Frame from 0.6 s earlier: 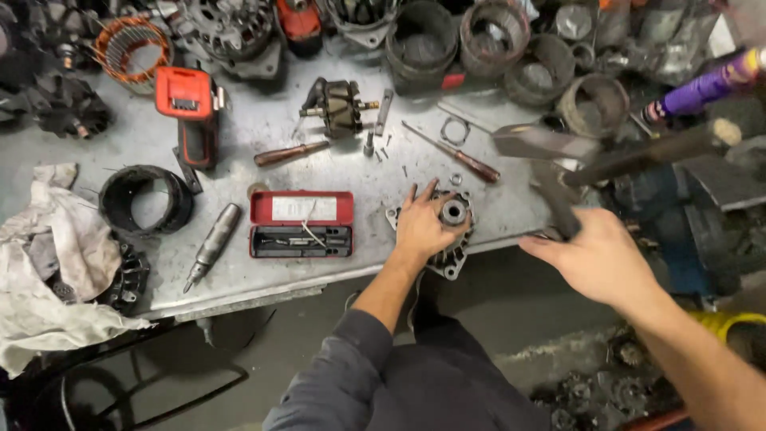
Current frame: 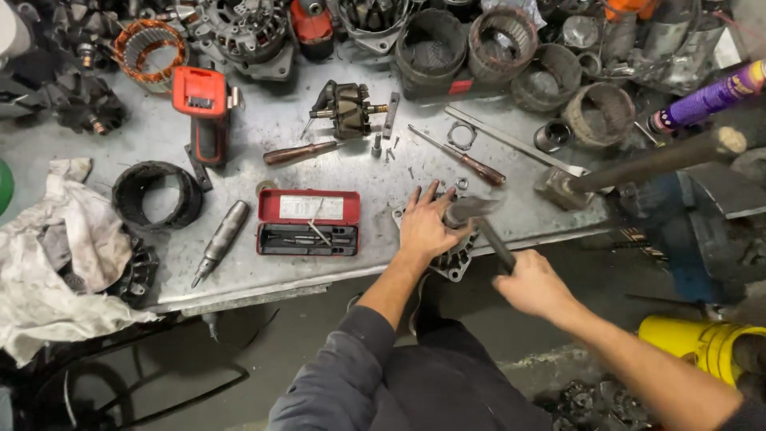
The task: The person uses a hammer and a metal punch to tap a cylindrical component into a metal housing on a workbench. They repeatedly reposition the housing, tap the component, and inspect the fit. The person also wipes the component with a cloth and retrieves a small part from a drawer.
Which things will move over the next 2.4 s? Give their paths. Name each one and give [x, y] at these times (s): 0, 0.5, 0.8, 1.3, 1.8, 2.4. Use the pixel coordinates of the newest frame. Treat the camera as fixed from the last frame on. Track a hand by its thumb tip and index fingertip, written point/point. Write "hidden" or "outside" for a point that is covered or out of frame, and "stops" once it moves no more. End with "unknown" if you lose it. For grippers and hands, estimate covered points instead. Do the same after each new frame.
steel hammer with dark handle: [488, 231] [503, 210] [585, 203] [588, 216] [620, 182] [517, 204]
left hand: [472, 223]/[457, 199] [470, 221]/[454, 197] [469, 219]/[453, 200] [412, 190]/[423, 157] [469, 226]/[454, 207] [475, 234]/[460, 203]
right hand: [506, 273]/[518, 279] [519, 271]/[532, 279] [534, 260]/[539, 271] [578, 281]/[585, 278] [556, 256]/[586, 273] [509, 269]/[536, 278]

